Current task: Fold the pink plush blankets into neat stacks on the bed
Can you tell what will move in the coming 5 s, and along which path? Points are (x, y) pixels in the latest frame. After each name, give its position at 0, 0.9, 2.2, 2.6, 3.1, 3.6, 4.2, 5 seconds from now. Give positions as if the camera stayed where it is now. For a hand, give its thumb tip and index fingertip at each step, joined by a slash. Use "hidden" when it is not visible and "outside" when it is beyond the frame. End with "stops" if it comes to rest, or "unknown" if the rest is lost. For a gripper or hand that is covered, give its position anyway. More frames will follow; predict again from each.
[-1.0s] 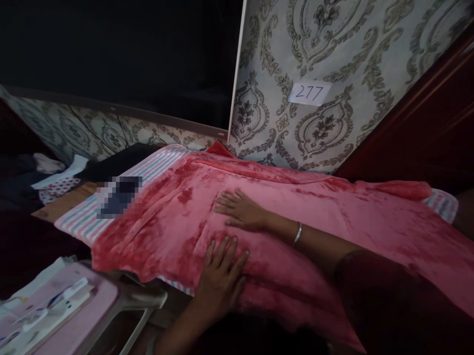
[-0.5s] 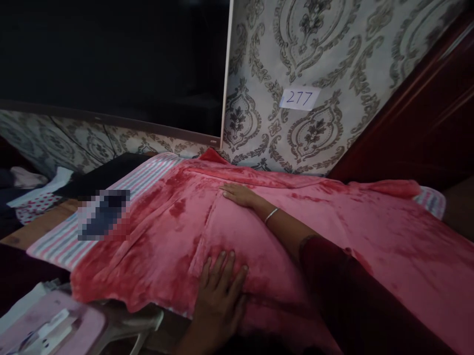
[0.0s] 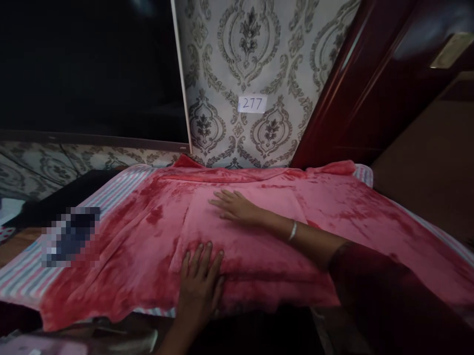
left hand: (218, 272)/(221, 252) (315, 285)/(315, 256) (281, 292)/(281, 261) (280, 292)/(279, 260) (264, 285)/(270, 259) (252, 283)/(253, 258) (249, 284)/(253, 259) (215, 271)/(214, 248)
right hand: (217, 217)/(209, 201) (267, 201)/(260, 190) (248, 221)/(237, 206) (248, 199)/(241, 190) (242, 203)/(234, 192) (217, 211)/(209, 199) (219, 195)/(216, 187) (192, 200)/(189, 196)

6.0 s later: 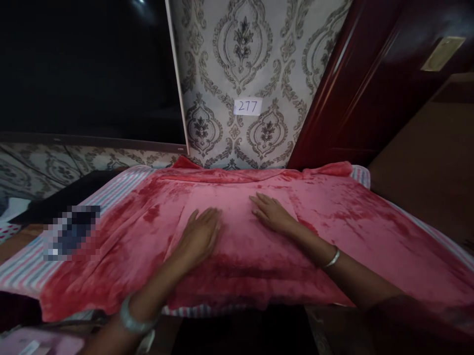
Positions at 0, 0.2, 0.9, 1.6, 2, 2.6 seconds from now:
left hand: (217, 225)/(222, 212) (240, 200)/(236, 187) (237, 200)/(234, 188) (211, 218)/(213, 204) (182, 269)/(190, 242) (182, 268)/(193, 243)
right hand: (251, 210)/(249, 197) (251, 197)/(253, 187) (252, 199)/(254, 189) (289, 221)/(286, 209) (310, 275)/(300, 247) (312, 269)/(299, 245)

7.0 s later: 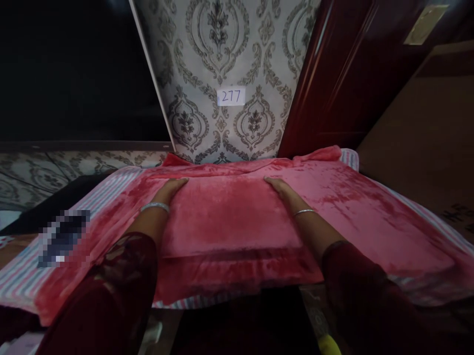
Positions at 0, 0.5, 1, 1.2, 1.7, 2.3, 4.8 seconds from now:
right hand: (263, 178)/(263, 183) (261, 178)/(263, 181) (276, 200)/(276, 192) (285, 217)/(282, 208) (288, 224)/(285, 209) (302, 244)/(298, 230) (277, 212)/(281, 197)

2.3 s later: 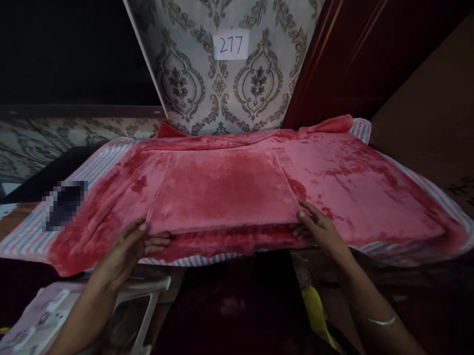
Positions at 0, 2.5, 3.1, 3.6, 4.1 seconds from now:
left hand: (156, 228)/(151, 222) (179, 181)/(172, 173) (240, 228)/(249, 202) (237, 227)/(249, 209) (235, 225)/(245, 210)
right hand: (297, 213)/(294, 202) (275, 184)/(280, 170) (236, 192)/(224, 182) (247, 164)/(244, 154) (234, 194)/(226, 176)

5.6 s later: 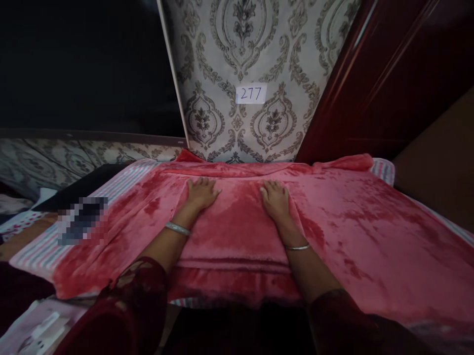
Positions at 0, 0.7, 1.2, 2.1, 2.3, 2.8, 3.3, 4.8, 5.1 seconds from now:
left hand: (220, 189)/(215, 182) (207, 185)/(202, 180) (237, 234)/(236, 210) (181, 258)/(188, 231) (171, 253)/(186, 232) (197, 244)/(204, 222) (237, 240)/(234, 218) (225, 188)/(221, 182) (207, 184)/(204, 182)
right hand: (262, 189)/(262, 182) (265, 191)/(267, 184) (247, 230)/(247, 210) (293, 266)/(284, 237) (306, 262)/(286, 236) (284, 248)/(274, 226) (244, 236)/(243, 216) (250, 187)/(252, 184) (261, 185)/(261, 185)

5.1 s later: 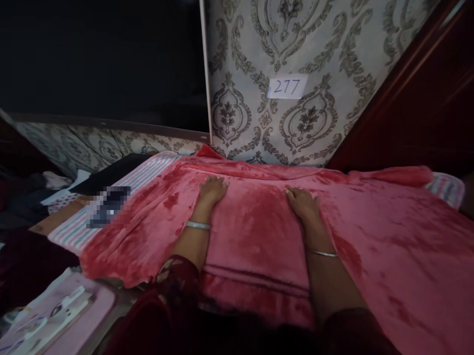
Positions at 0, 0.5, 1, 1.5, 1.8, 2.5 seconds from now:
left hand: (226, 183)/(223, 180) (222, 181)/(220, 179) (259, 232)/(256, 205) (244, 248)/(246, 223) (199, 258)/(212, 234) (184, 250)/(196, 229)
right hand: (286, 191)/(285, 190) (291, 191)/(286, 191) (267, 230)/(269, 209) (283, 256)/(280, 233) (318, 292)/(313, 258) (333, 286)/(316, 255)

